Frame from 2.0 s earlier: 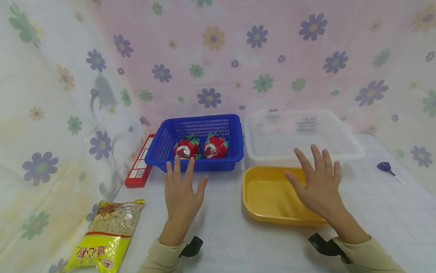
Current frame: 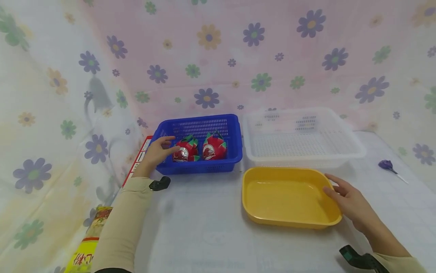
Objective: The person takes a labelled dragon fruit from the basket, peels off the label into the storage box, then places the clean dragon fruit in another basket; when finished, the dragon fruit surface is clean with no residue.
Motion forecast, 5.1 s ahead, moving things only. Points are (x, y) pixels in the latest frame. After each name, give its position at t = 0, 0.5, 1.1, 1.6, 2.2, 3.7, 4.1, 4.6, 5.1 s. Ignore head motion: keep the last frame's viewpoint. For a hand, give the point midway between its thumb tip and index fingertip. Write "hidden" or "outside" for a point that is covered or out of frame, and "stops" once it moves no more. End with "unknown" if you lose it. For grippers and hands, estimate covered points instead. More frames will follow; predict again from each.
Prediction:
left hand: (180, 142) (200, 142) (166, 159) stops
right hand: (330, 181) (330, 181) (286, 166) (253, 145) (234, 137) (219, 140) (216, 141) stops

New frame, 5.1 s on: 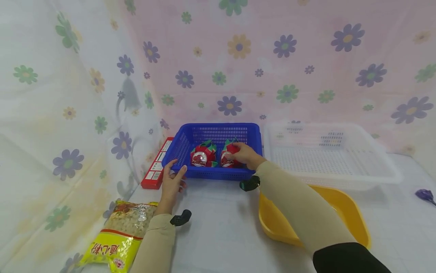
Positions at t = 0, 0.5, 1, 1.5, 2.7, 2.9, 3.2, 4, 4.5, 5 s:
red dragon fruit: (232, 156) (232, 156) (232, 156) (231, 153) (250, 160) (252, 171) (251, 183) (233, 219) (226, 217) (225, 213)
round red and white label: (227, 159) (227, 159) (227, 159) (225, 155) (253, 164) (254, 176) (254, 188) (235, 226) (224, 223) (225, 219)
right hand: (234, 149) (233, 150) (234, 150) (233, 143) (261, 149) (261, 159) (260, 172) (238, 207) (229, 208) (228, 204)

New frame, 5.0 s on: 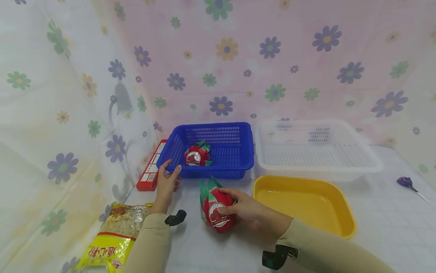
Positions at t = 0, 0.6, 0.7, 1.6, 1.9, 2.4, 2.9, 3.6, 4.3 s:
left hand: (178, 163) (194, 178) (202, 186) (228, 209) (229, 208) (228, 206) (226, 204) unknown
right hand: (221, 200) (220, 203) (220, 203) (226, 200) (229, 201) (228, 202) (226, 201) (225, 204) (227, 207)

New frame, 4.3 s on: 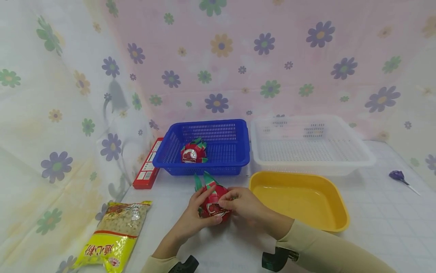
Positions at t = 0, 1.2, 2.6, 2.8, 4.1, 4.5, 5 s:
round red and white label: (216, 206) (225, 201) (266, 189) (265, 189) (264, 195) stops
right hand: (223, 204) (234, 193) (275, 184) (274, 184) (274, 183) (293, 178) (341, 168)

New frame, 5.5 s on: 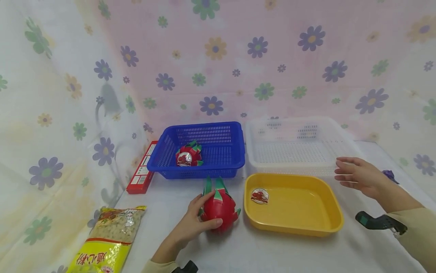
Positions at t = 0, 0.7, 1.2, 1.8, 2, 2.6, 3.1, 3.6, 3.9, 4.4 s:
red dragon fruit: (219, 210) (222, 212) (222, 212) (218, 211) (217, 213) (218, 215) (222, 202) (227, 183) (232, 166) (248, 150)
left hand: (221, 205) (225, 204) (224, 204) (220, 204) (218, 206) (217, 206) (220, 193) (225, 175) (232, 158) (250, 141)

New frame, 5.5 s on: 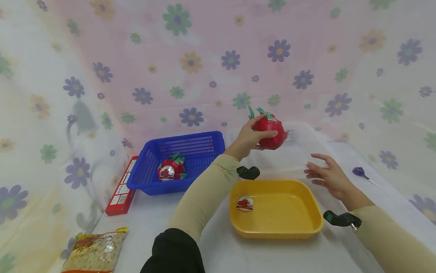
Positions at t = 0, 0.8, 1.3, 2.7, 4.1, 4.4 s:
red dragon fruit: (270, 132) (285, 126) (285, 134) (286, 156) stops
left hand: (276, 123) (292, 117) (293, 126) (291, 134) (183, 192) (158, 190)

